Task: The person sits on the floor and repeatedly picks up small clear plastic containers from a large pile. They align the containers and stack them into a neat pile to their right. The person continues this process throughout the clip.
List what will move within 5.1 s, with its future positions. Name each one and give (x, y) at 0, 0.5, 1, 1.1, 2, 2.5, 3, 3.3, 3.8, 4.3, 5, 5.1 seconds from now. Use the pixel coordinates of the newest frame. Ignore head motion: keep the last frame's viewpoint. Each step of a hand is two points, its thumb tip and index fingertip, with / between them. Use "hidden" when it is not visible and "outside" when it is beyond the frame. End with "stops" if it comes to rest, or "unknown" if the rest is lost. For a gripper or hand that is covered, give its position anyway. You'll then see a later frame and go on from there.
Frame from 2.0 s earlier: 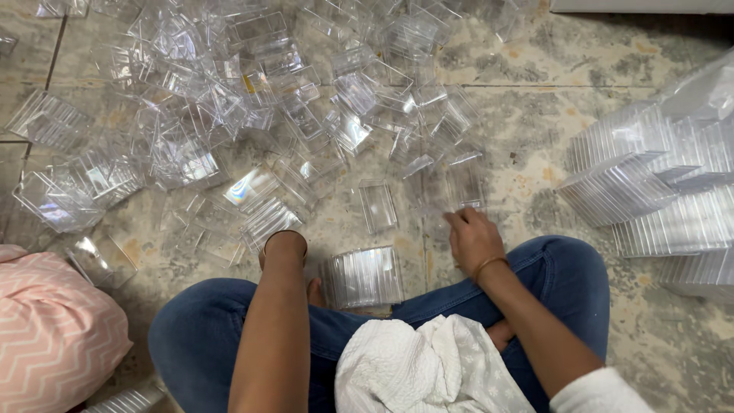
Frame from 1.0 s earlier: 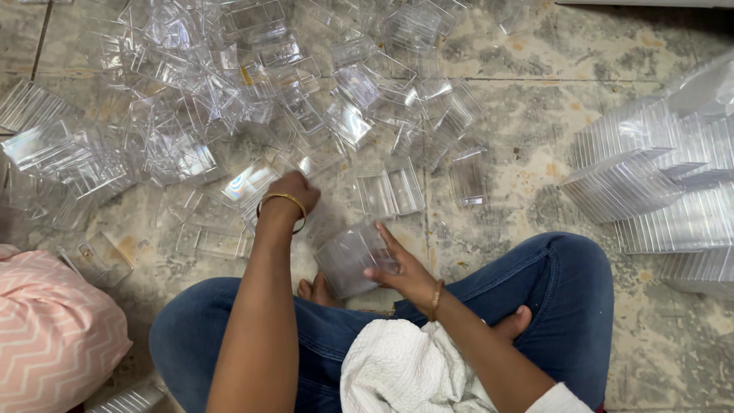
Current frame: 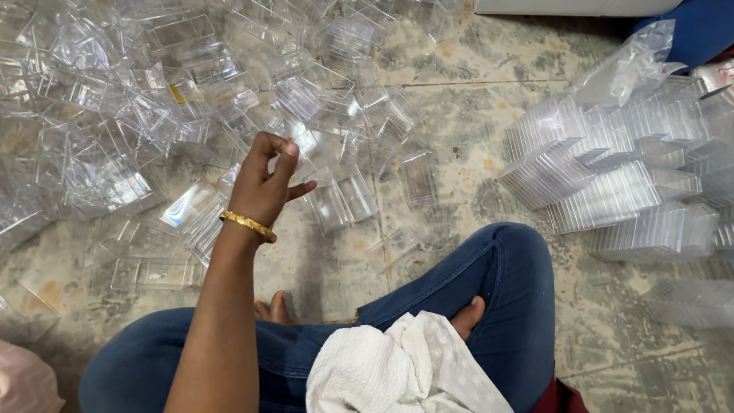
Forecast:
stack of nested clear plastic containers: (211, 237) (211, 237) (211, 237) (211, 237) (211, 237) (287, 219) (361, 235) (325, 210) (366, 219) (360, 227) (346, 207) (351, 200)
clear plastic container: (289, 163) (313, 187) (354, 209) (367, 211) (422, 231) (424, 218) (405, 204) (423, 222) (423, 222) (414, 218) (402, 220) (401, 215)
left hand: (297, 146)/(292, 156) (306, 207)/(284, 171) (338, 240)/(338, 168) (342, 244)/(348, 171) (279, 188)/(239, 148) (304, 217)/(291, 194) (336, 203)/(330, 183) (302, 181)/(309, 170) (336, 193)/(337, 199) (321, 194)/(336, 202) (303, 185)/(315, 185) (312, 190)/(311, 183)
right hand: (616, 394)/(637, 394) (407, 273)/(384, 239) (692, 303)/(719, 297) (660, 319)/(694, 321) (427, 247)/(444, 214) (428, 238)/(437, 214) (416, 238)/(415, 216) (368, 268)/(367, 236) (390, 228)/(385, 210) (400, 231)/(414, 204) (389, 262)/(375, 246) (388, 263)/(380, 253)

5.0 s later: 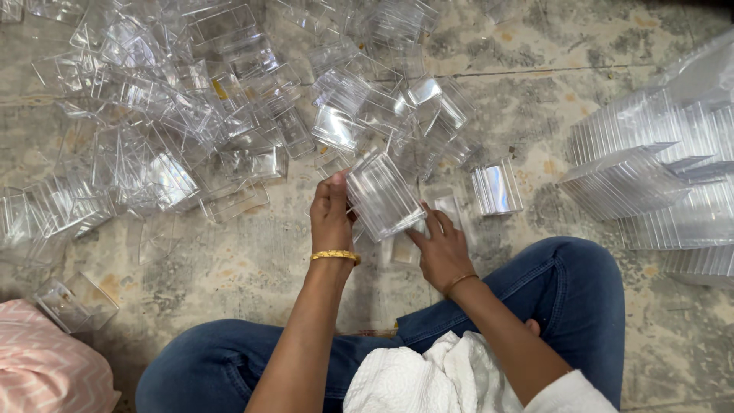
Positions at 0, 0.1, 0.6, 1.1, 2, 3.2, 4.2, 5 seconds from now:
stack of nested clear plastic containers: (384, 195) (389, 188) (425, 193) (460, 253) (403, 246) (406, 287) (425, 285) (407, 247)
clear plastic container: hidden hidden hidden (460, 214) (460, 214) (460, 214) (445, 255) hidden
left hand: (342, 172)/(352, 171) (350, 177)/(349, 170) (401, 214)/(389, 172) (439, 257)/(424, 207) (370, 199)/(373, 208) (409, 241)/(413, 221) (430, 250)/(431, 216) (395, 210)/(392, 181)
right hand: (424, 251)/(411, 234) (423, 253)/(415, 242) (445, 242)/(466, 204) (474, 272)/(489, 223) (494, 203)/(516, 183) (456, 279)/(441, 261) (474, 270)/(454, 246) (483, 201)/(475, 187)

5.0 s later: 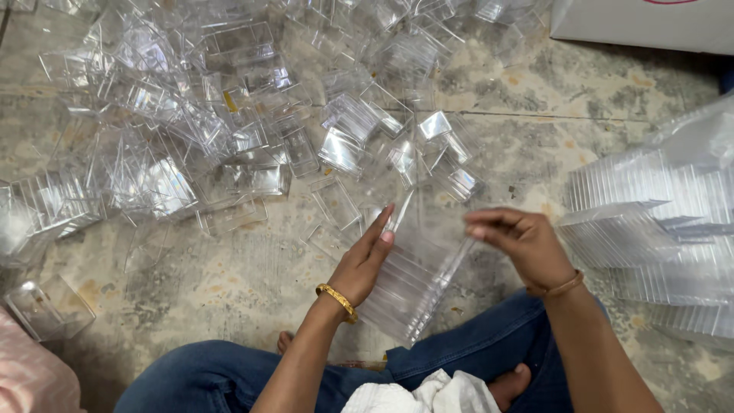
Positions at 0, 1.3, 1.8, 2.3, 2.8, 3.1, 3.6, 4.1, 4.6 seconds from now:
stack of nested clear plastic containers: (411, 281) (576, 207) (594, 206) (592, 155) stops
left hand: (391, 234)/(390, 204) (376, 276)/(367, 241) (377, 279)/(370, 248) (355, 178)/(336, 140) (348, 103)/(316, 68) (305, 96)/(291, 78) outside outside outside
right hand: (478, 232)/(470, 218) (549, 208)/(573, 231) (572, 214)/(597, 227) (427, 213)/(429, 190) (524, 68)/(513, 43) (621, 27)/(602, 23) outside outside outside

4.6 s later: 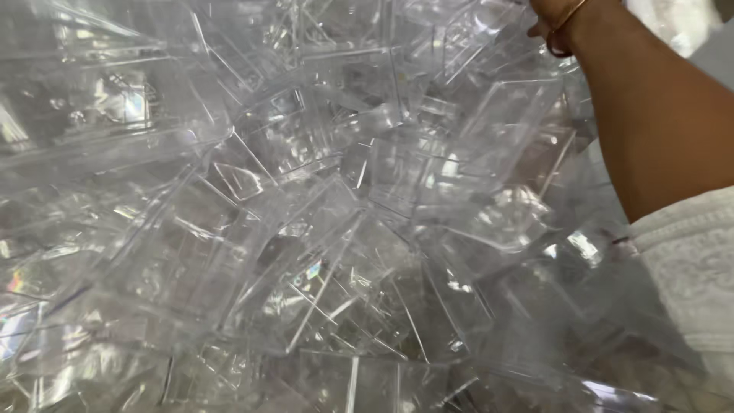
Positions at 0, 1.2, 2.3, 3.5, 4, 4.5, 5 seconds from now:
left hand: outside outside/(124, 359) outside outside outside outside outside
right hand: outside (447, 330)/(437, 316) outside outside outside outside outside

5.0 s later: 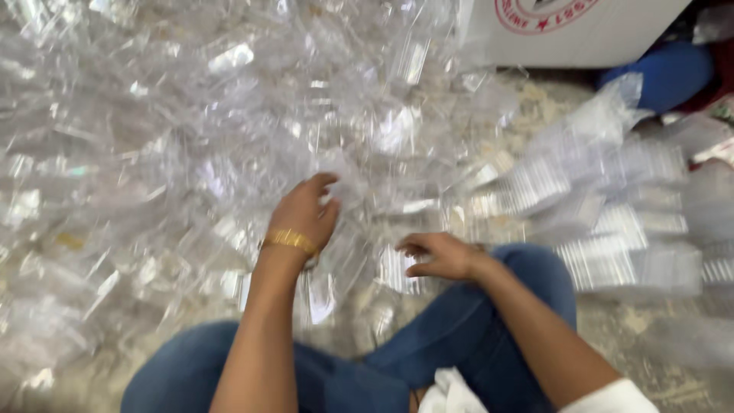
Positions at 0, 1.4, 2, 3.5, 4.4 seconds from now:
left hand: (335, 202)/(334, 177) (277, 200)/(243, 168) (286, 190)/(265, 162) (354, 191)/(355, 171) (346, 202)/(343, 187)
right hand: (415, 272)/(404, 248) (453, 96)/(433, 94) (456, 152)/(445, 154) (444, 272)/(453, 233) (436, 196)/(433, 185)

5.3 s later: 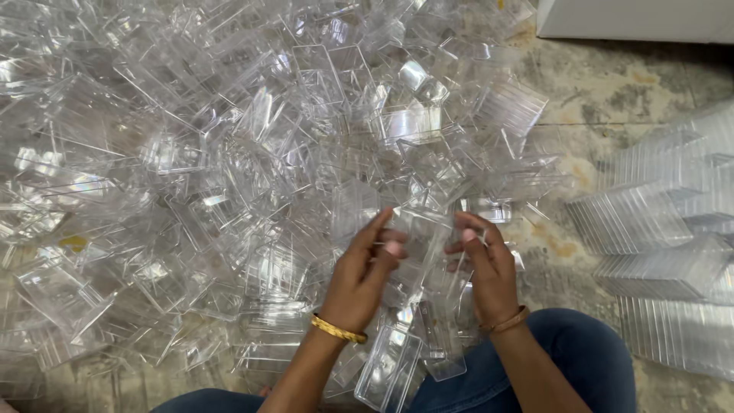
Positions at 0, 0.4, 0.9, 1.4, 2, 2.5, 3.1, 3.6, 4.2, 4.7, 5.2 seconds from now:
few nested clear plastic containers: (422, 247) (435, 274) (432, 266) (439, 262) (418, 242) (322, 274) (214, 272) (306, 312) (527, 349) (458, 336) hidden
clear plastic container: hidden hidden hidden hidden hidden (402, 345) (408, 311) (459, 276) (674, 314) hidden hidden
left hand: (395, 246)/(389, 211) (386, 236)/(413, 232) (405, 242)/(408, 233) (407, 237)/(420, 234) (440, 269)/(386, 188) (298, 258)/(289, 223) (197, 266)/(193, 230) (285, 313)/(269, 275) (487, 311)/(481, 283) (428, 322)/(419, 293) unknown
right hand: (470, 235)/(462, 218) (480, 241)/(467, 226) (473, 248)/(463, 232) (474, 238)/(464, 225) (441, 244)/(456, 202) (420, 349)/(426, 294) (388, 311)/(395, 289) (482, 310)/(477, 264) (661, 346)/(663, 303) (505, 371)/(512, 331) (411, 350)/(405, 345)

